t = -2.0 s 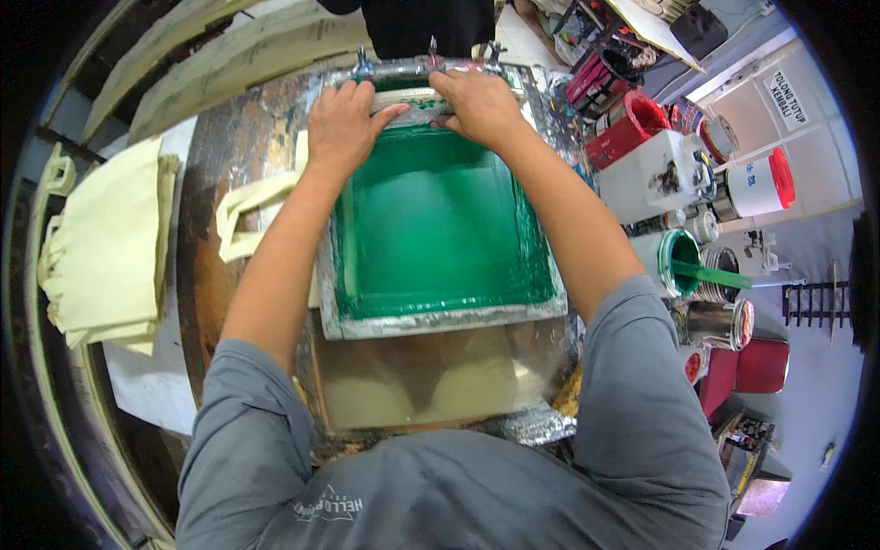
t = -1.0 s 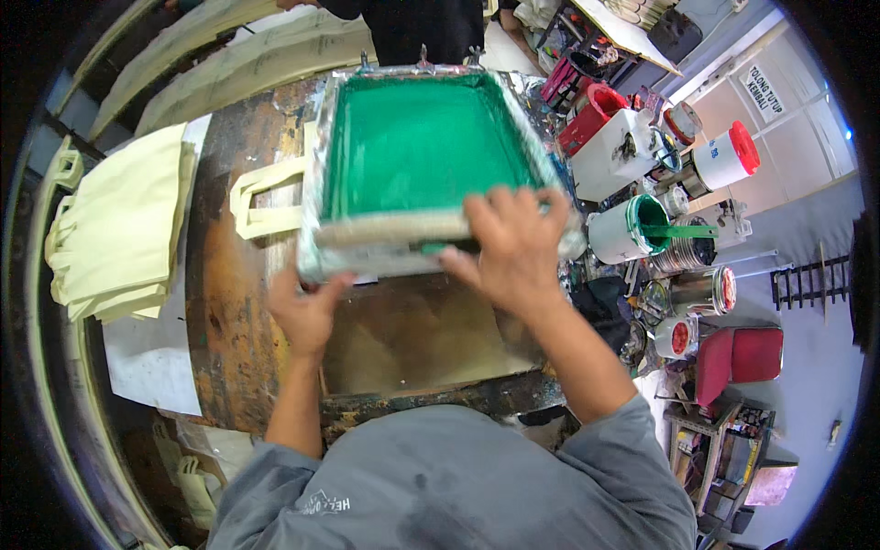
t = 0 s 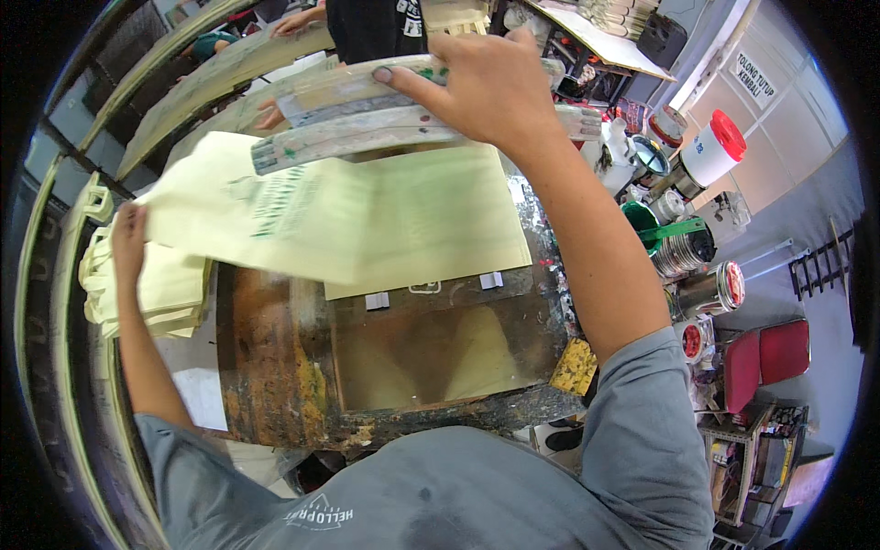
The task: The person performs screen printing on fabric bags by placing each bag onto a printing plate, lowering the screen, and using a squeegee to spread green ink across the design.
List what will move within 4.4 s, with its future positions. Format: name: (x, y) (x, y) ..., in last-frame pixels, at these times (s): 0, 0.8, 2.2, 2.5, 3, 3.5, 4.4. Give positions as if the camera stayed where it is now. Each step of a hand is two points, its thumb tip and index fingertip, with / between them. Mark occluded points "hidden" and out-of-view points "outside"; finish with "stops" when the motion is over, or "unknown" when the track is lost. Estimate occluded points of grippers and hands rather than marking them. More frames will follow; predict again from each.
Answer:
wooden squeegee: (410, 82) (396, 71) (416, 135) (428, 176) (434, 257) (413, 175) (405, 74)
green-inked printing screen frame: (419, 129) (405, 118) (417, 202) (417, 202) (417, 202) (398, 171) (408, 122)
pale yellow tote bag: (259, 213) (202, 129) hidden hidden hidden hidden hidden
pale yellow tote bag: (437, 220) (437, 220) (437, 220) (437, 220) (437, 220) (437, 220) (210, 194)
left hand: (141, 208)/(140, 211) (415, 256)/(367, 215) (409, 148)/(372, 109) (422, 185)/(385, 180) (409, 300)/(348, 242) (349, 249)/(279, 221) (129, 179)/(130, 173)
right hand: (388, 81)/(441, 58) (404, 73)/(459, 61) (441, 146)/(435, 119) (453, 187)/(453, 162) (462, 271)/(461, 243) (448, 189)/(471, 153) (447, 70)/(481, 56)

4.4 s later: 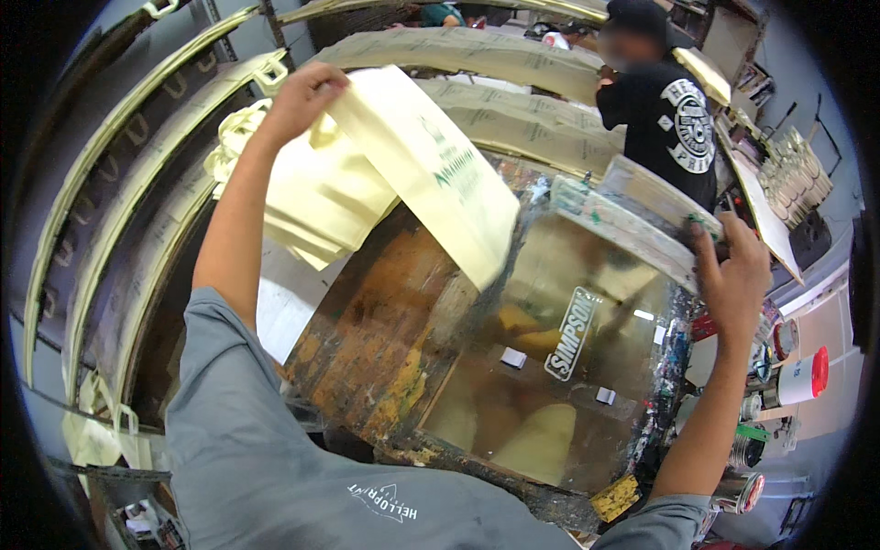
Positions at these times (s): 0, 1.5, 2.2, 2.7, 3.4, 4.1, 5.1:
wooden squeegee: (665, 201) (668, 200) (670, 215) (628, 291) (583, 354) (618, 217) (576, 356)
green-inked printing screen frame: (633, 231) (633, 225) (662, 249) (631, 215) (594, 303) (601, 306) (601, 306)
pale yellow tote bag: (429, 168) (591, 72) hidden hidden hidden hidden hidden
pale yellow tote bag: hidden (423, 193) (575, 305) (571, 306) (478, 255) stops
left hand: (339, 88)/(342, 82) (430, 240)/(466, 230) (599, 414)/(613, 357) (601, 429)/(618, 363) (512, 380)/(488, 314) (541, 333)/(524, 250) (520, 377)/(511, 306)
right hand: (700, 226)/(721, 226) (692, 220)/(716, 220) (692, 205)/(712, 232) (683, 206)/(713, 238) (594, 381)/(611, 353) (623, 238)/(632, 210) (579, 373)/(595, 354)

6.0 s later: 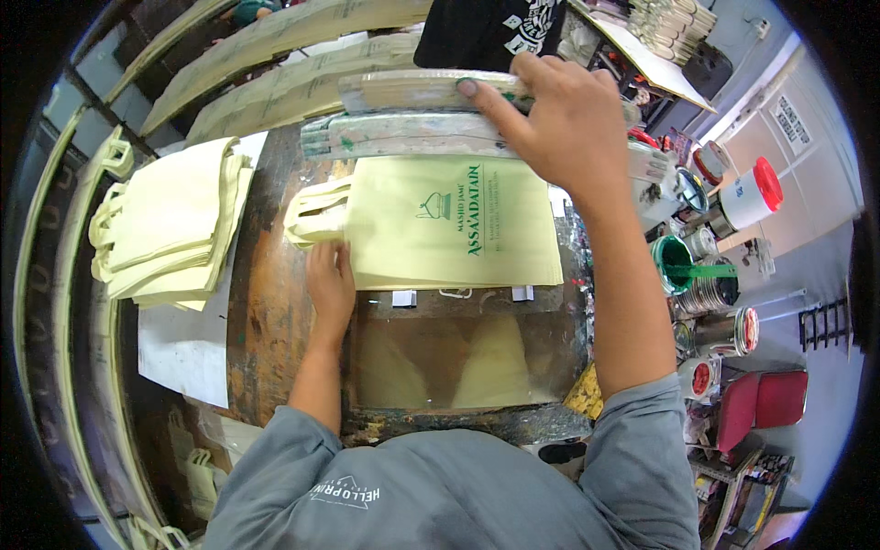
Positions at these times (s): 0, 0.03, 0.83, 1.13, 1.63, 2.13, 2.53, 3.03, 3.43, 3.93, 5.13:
wooden squeegee: (467, 94) (468, 91) (473, 59) (466, 64) (474, 221) (464, 183) (460, 130) (463, 191) (466, 256) (457, 177) (468, 70)
green-inked printing screen frame: (467, 137) (468, 136) (480, 103) (476, 109) (468, 196) (469, 210) (467, 210) (467, 210) (467, 210) (446, 166) (465, 120)
pale yellow tote bag: (451, 223) (452, 223) (238, 217) (238, 217) (238, 217) (238, 217) (238, 217) hidden hidden hidden hidden
pale yellow tote bag: hidden hidden (457, 221) (459, 220) (331, 213) (331, 213) (331, 213) (331, 213) (331, 213) (331, 213) (213, 208)
left hand: (346, 243)/(340, 244) (345, 232)/(339, 233) (463, 296)/(422, 238) (509, 306)/(484, 246) (414, 307)/(369, 256) (415, 327)/(364, 270) (431, 202)/(389, 141) (454, 199)/(418, 189) (444, 283)/(408, 248) (380, 230)/(339, 194) (105, 212)/(93, 221)
right hand: (470, 90)/(525, 85) (469, 90)/(523, 85) (456, 53)/(529, 73) (461, 68)/(523, 70) (500, 250)/(503, 208) (480, 198)/(481, 172) (482, 145)/(477, 116) (492, 206)/(487, 180) (496, 270)/(491, 243) (495, 199)/(514, 164) (463, 77)/(512, 60)

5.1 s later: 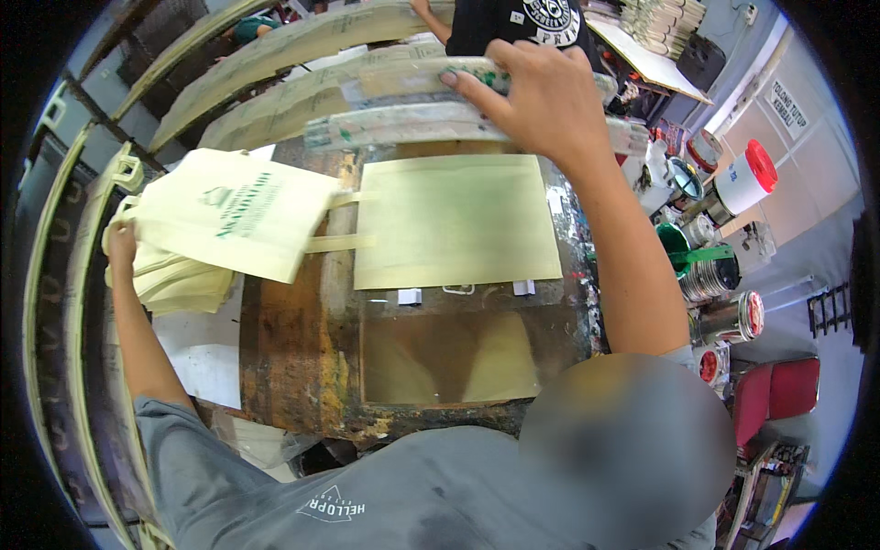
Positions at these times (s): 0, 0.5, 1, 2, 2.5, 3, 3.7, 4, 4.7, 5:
wooden squeegee: (461, 78) (443, 78) (477, 197) (469, 122) (468, 163) (470, 251) (459, 111) (445, 79) (458, 73) (468, 84)
green-inked printing screen frame: (461, 124) (468, 114) (467, 194) (469, 207) (469, 207) (469, 207) (465, 156) (433, 125) (453, 123) (458, 130)
pale yellow tote bag: (236, 213) (255, 206) (255, 206) (255, 206) hidden hidden hidden hidden hidden hidden
pale yellow tote bag: (457, 220) (467, 223) (347, 219) (347, 219) (347, 219) (347, 219) (347, 219) (470, 215) (238, 157) (228, 179)
left hand: (132, 214)/(120, 222) (519, 336)/(512, 274) (420, 281)/(387, 244) (435, 224)/(398, 169) (459, 167)/(429, 160) (459, 276)/(429, 240) (389, 248)/(341, 223) (382, 243)/(370, 235) (152, 171)/(153, 166) (179, 225)/(174, 221)
right hand: (455, 85)/(500, 67) (445, 62)/(516, 77) (499, 219)/(506, 178) (494, 133)/(486, 110) (491, 176)/(490, 152) (503, 266)/(499, 241) (470, 127)/(522, 117) (466, 79)/(524, 81) (495, 73)/(536, 68) (503, 80)/(542, 75)

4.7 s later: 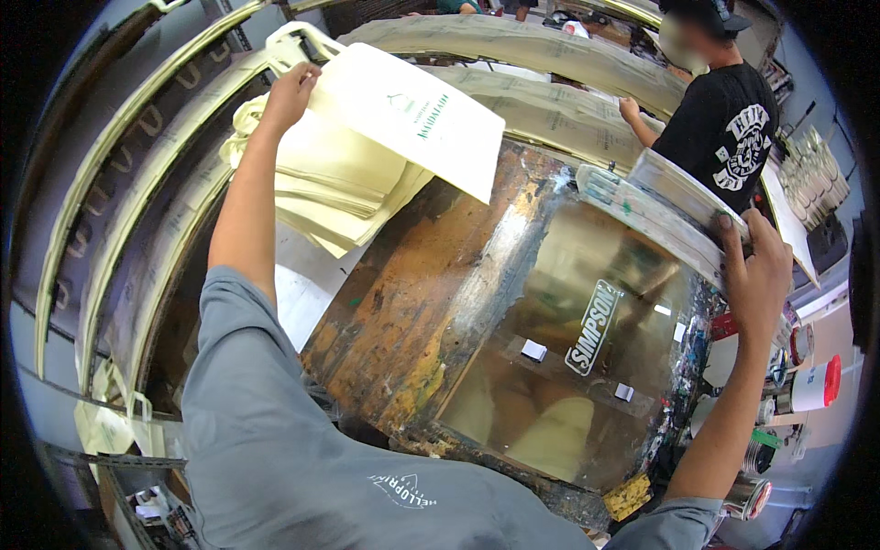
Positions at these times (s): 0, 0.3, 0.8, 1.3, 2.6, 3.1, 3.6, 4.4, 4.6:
wooden squeegee: (692, 191) (690, 204) (685, 204) (687, 212) (707, 199) (699, 206) (697, 210) hidden hidden
green-inked printing screen frame: (653, 223) (651, 230) (647, 229) (648, 234) (680, 229) (685, 226) (680, 237) (673, 224) (684, 224)
pale yellow tote bag: (410, 117) (391, 133) (391, 133) (391, 133) hidden hidden hidden hidden hidden
pale yellow tote bag: hidden hidden hidden (346, 132) (596, 291) (599, 296) stops
left hand: (313, 78)/(314, 74) (316, 149)/(312, 141) (355, 187)/(356, 172) (352, 178)/(352, 173) (612, 368)/(625, 357) (603, 372)/(618, 350) (618, 342)/(627, 315) (612, 330)/(620, 289) (613, 374)/(624, 341)
right hand: (725, 218)/(745, 227) (723, 225)/(744, 233) (723, 229)/(740, 229) (716, 235)/(738, 242) (716, 193)/(732, 231) (713, 191)/(733, 233) (709, 201)/(728, 240) (706, 190)/(723, 222) (716, 188)/(727, 212)

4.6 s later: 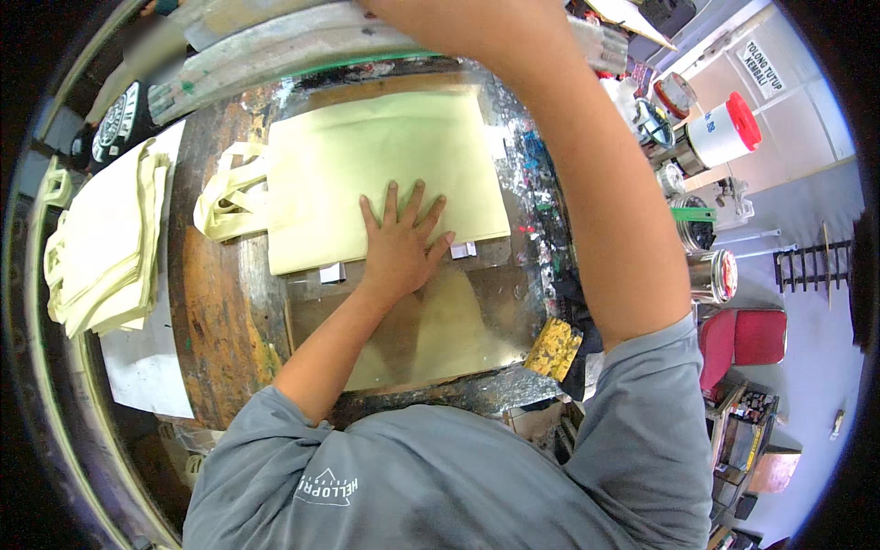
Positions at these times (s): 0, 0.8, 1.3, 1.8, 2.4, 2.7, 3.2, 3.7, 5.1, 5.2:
wooden squeegee: hidden (376, 133) (396, 225) (370, 59) (372, 104) (370, 120) (381, 202) (365, 183) outside (305, 9)
green-inked printing screen frame: (371, 39) (372, 150) (377, 161) (377, 169) (377, 169) (377, 169) (377, 169) (358, 144) (358, 39) (351, 48)
pale yellow tote bag: (385, 176) (240, 194) stops
left hand: (446, 237)/(437, 197) (322, 239)/(276, 196) (354, 300)/(290, 257) (333, 271)/(275, 222) (367, 106)/(323, 107) (367, 127)/(325, 125) (374, 234)/(332, 198) (298, 247)/(255, 215) (378, 262)/(361, 205) (451, 287)/(437, 222)
right hand: outside (404, 155)/(420, 104) (427, 229)/(424, 204) (406, 70)/(398, 42) (405, 109)/(396, 82) (411, 128)/(399, 101) (419, 217)/(416, 185) (391, 204)/(425, 157) outside/(426, 0) outside/(426, 6)

